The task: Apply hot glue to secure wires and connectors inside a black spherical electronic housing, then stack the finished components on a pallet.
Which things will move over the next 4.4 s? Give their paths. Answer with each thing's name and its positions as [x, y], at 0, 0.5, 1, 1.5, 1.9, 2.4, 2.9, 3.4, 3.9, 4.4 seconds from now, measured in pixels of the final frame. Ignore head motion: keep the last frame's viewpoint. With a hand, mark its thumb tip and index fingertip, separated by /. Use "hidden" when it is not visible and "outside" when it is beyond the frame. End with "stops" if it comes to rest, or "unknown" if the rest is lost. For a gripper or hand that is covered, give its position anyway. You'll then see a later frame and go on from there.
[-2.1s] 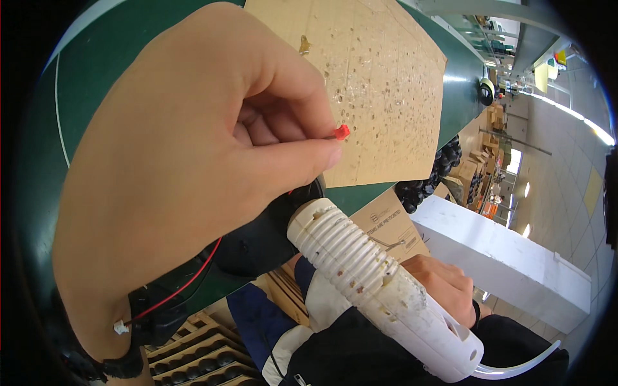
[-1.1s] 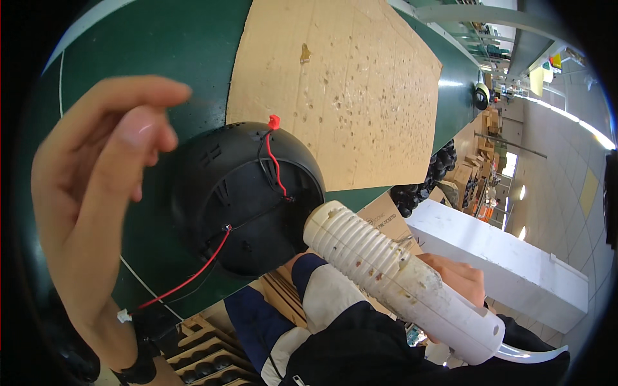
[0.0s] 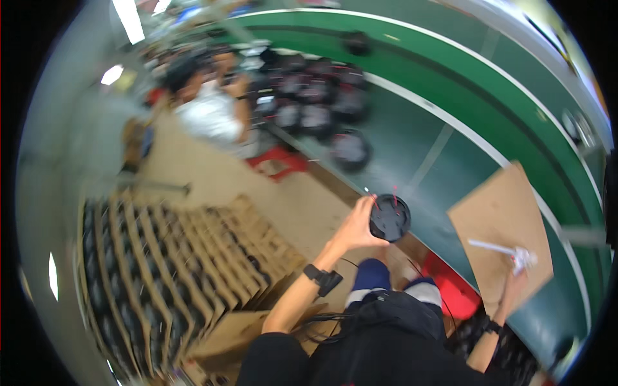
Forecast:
black round housing with wires: [389, 217] [219, 346] [117, 385] [119, 374] [119, 373] [117, 369] hidden hidden hidden hidden
black round housing with wires: [355, 43] [355, 43] [355, 43] [355, 43] [355, 43] [355, 43] [355, 43] [355, 43] [355, 43] [382, 55]
left hand: [387, 244]/[375, 195] [242, 356]/[208, 337] [118, 385]/outside [116, 370]/outside [116, 372]/[122, 384] [126, 354]/[128, 361] [282, 283]/[279, 280] [358, 208]/[360, 204] [406, 80]/[399, 67] [386, 69]/[381, 62]
right hand: [514, 268]/[521, 266] [507, 216]/[514, 214] [447, 251]/[455, 243] [411, 255]/[416, 254] [406, 247]/[412, 244] [422, 256]/[426, 251] [474, 282]/[479, 278] [494, 264]/[511, 267] [488, 281]/[502, 282] [491, 282]/[505, 283]

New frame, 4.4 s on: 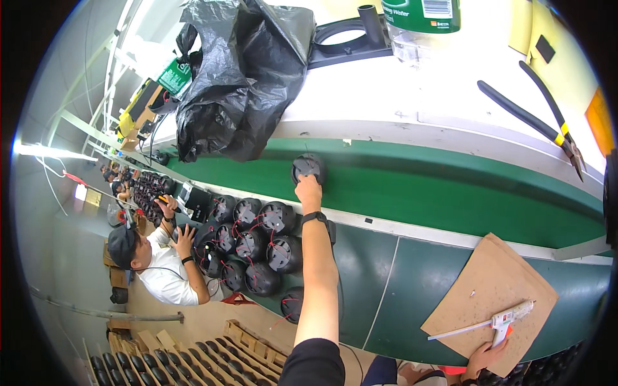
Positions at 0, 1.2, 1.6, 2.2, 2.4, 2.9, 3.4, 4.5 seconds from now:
white hot glue gun: [510, 317] [511, 317] [504, 349] [430, 370] [426, 371] [421, 374] [419, 373] [432, 370]
black round housing with wires: [308, 170] [420, 328] [424, 328] [418, 334] [416, 334] [413, 335] [412, 336] [416, 338]
left hand: [317, 184]/[309, 177] [396, 350]/[407, 345] [411, 323]/[412, 321] [414, 328]/[415, 323] [416, 327]/[415, 323] [415, 326]/[413, 324] [412, 328]/[411, 325] [434, 322]/[435, 317]
right hand: [493, 345]/[508, 339] [504, 338]/[519, 323] [499, 372]/[501, 358] outside/[433, 379] outside/[431, 384] outside outside/[430, 385] outside/[442, 379]

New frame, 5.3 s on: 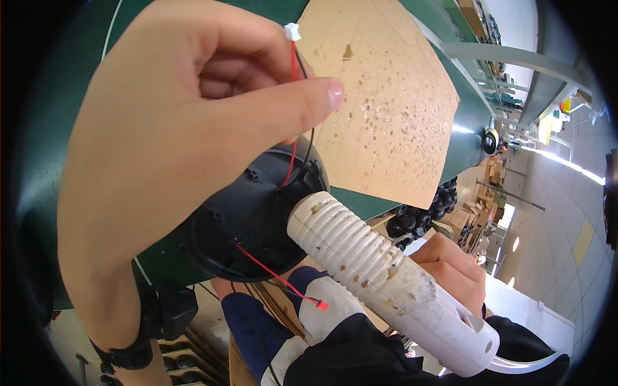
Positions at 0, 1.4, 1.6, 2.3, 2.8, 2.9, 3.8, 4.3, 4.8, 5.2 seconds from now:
white hot glue gun: [391, 282] [393, 283] [396, 285] [400, 291] [494, 204] [474, 167] [439, 111] stops
black round housing with wires: [255, 210] [258, 209] [245, 212] [244, 200] [243, 227] [234, 257] hidden hidden hidden hidden
left hand: [328, 96]/[293, 106] [244, 146]/[243, 143] [292, 128]/[292, 127] [174, 244]/[163, 140] [282, 264]/[182, 189] [273, 285]/[160, 234] unknown
right hand: [398, 293]/[404, 271] [405, 291]/[411, 271] [406, 291]/[413, 271] [417, 297]/[422, 268] [475, 214]/[466, 197] [462, 177]/[455, 169] [315, 340]/[232, 330] unknown

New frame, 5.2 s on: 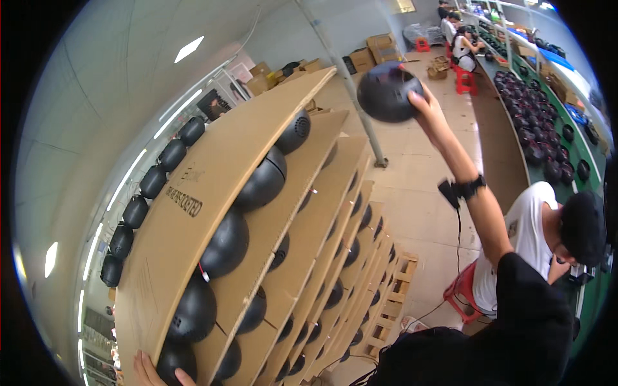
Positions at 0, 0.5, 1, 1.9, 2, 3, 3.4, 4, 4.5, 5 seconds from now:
black round housing with wires: [390, 93] [249, 86] [193, 135] hidden hidden hidden hidden hidden hidden hidden
left hand: [171, 379]/[146, 365] outside outside [189, 365]/[155, 365] [205, 380]/[171, 379] unknown
right hand: [408, 94]/[402, 81] [249, 83]/[247, 75] [195, 129]/[192, 130] outside outside unknown

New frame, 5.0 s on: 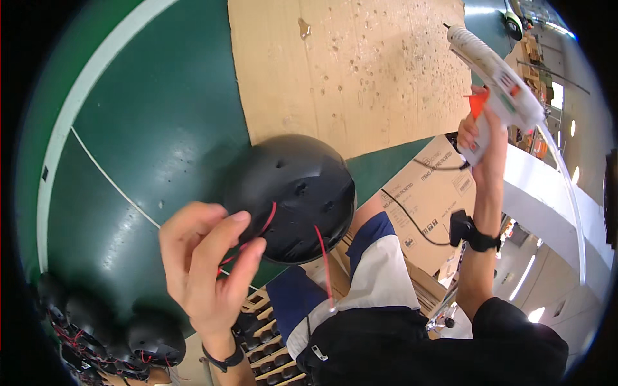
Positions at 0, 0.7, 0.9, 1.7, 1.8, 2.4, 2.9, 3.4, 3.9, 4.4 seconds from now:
white hot glue gun: [497, 85] [392, 259] [381, 273] [360, 272] [359, 276] [361, 282] [367, 275] [404, 284] [409, 285] [408, 279]
left hand: [257, 239]/[239, 221] [269, 165]/[266, 149] [270, 152]/[268, 139] [267, 148]/[267, 136] [263, 151]/[263, 138] [256, 156]/[256, 143] [241, 268]/[219, 227] [353, 318]/[336, 305] [349, 307]/[355, 296] [345, 310]/[349, 300]
right hand: [482, 104]/[469, 91] [418, 291]/[407, 261] [412, 291]/[402, 261] [393, 282]/[392, 257] [394, 283]/[394, 259] [400, 289]/[399, 263] [404, 288]/[402, 262] [435, 297]/[429, 274] [441, 295]/[440, 274] [438, 291]/[438, 272]

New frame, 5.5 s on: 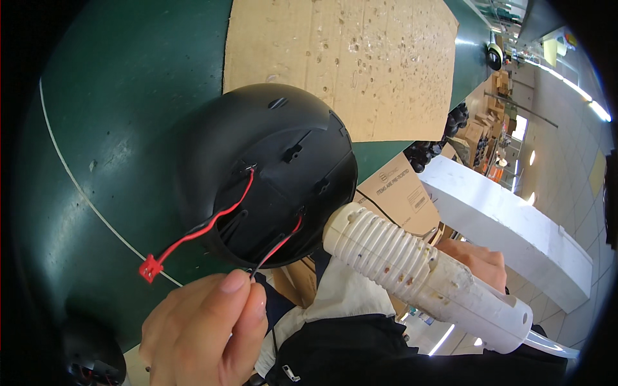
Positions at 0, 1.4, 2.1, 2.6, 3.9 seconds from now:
white hot glue gun: [427, 277] [473, 219] [450, 246] [448, 235] [314, 322]
black round housing with wires: hidden hidden hidden [203, 223] [235, 277]
right hand: [431, 294]/[432, 273] [466, 263]/[464, 230] [441, 281]/[443, 255] [437, 285]/[420, 240] [341, 330]/[339, 306]

